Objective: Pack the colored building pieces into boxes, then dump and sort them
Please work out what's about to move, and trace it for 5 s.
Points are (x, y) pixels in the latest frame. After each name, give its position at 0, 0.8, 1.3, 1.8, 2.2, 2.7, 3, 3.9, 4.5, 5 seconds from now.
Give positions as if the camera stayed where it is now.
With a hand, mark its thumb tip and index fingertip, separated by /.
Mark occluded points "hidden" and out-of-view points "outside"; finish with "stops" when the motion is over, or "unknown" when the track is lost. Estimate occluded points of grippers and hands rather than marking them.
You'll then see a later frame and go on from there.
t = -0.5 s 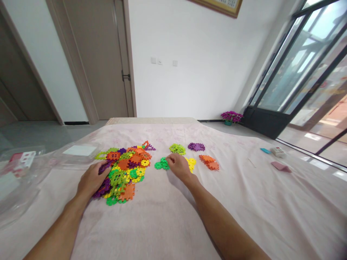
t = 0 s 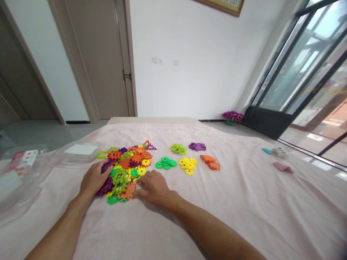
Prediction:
orange square piece: (129, 191) (161, 162) (204, 154) stops
lime green open frame piece: hidden (139, 184) (139, 184) (139, 184) (139, 184) (143, 184) (144, 181) (155, 168) (169, 148) (169, 148)
left hand: (111, 165)/(109, 161) (112, 164)/(106, 157) (112, 164)/(109, 159) (114, 163)/(112, 156) (123, 162)/(120, 157) (108, 170)/(107, 164) (109, 165)/(104, 160) (111, 160)/(112, 156) (114, 164)/(116, 160) (115, 164)/(118, 161)
right hand: (133, 194)/(139, 186) (166, 159)/(164, 159) (209, 150)/(209, 149) (167, 162)/(161, 160) (151, 174)/(149, 173) (149, 180)/(147, 175) (150, 178)/(149, 175) (162, 165)/(161, 162) (164, 165)/(160, 158) (152, 164)/(152, 164)

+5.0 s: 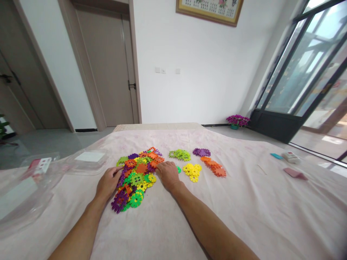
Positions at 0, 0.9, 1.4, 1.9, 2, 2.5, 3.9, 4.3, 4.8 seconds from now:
orange toothed piece: (155, 164) (208, 163) (209, 165) (209, 165) (209, 165) (209, 165) hidden hidden hidden
yellow round gear piece: (152, 178) (152, 178) (151, 177) (153, 178) (161, 174) (187, 166) hidden hidden hidden
purple toothed piece: (151, 168) (151, 168) (151, 168) (151, 168) (151, 168) (151, 168) hidden (202, 152) (202, 152)
right hand: (156, 170)/(156, 171) (212, 160)/(211, 155) (151, 184)/(152, 180) (157, 177)/(155, 178) (163, 172)/(160, 170) (187, 165)/(183, 162) unknown

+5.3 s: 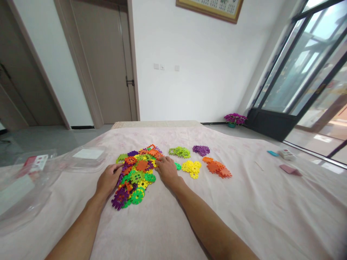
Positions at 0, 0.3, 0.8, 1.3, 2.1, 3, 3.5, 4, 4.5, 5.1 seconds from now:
yellow round gear piece: (155, 164) (155, 163) (179, 155) hidden hidden hidden hidden hidden hidden hidden
orange toothed piece: (160, 157) (160, 157) (160, 157) (160, 157) (160, 156) (189, 159) (207, 161) (207, 161) (207, 161) hidden
orange square piece: (142, 166) (142, 166) (142, 166) (142, 166) (142, 166) (142, 166) (142, 166) (142, 167) (142, 165) (186, 151)
right hand: (155, 169)/(155, 165) (157, 167)/(158, 168) (184, 153)/(181, 153) (183, 155)/(181, 155) (165, 157)/(162, 157) (201, 151)/(198, 149) (150, 173)/(143, 163) (147, 171)/(145, 168) (147, 170)/(143, 165) (194, 150)/(189, 147)

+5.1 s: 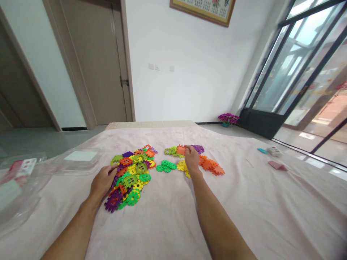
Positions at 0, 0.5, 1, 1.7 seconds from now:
orange square piece: (181, 151) (189, 154) (198, 157) (198, 157)
green round gear piece: (145, 178) (145, 178) (143, 177) (151, 169)
right hand: (188, 149)/(184, 146) (196, 150)/(193, 146) (141, 184)/(140, 177) (153, 168)/(152, 170)

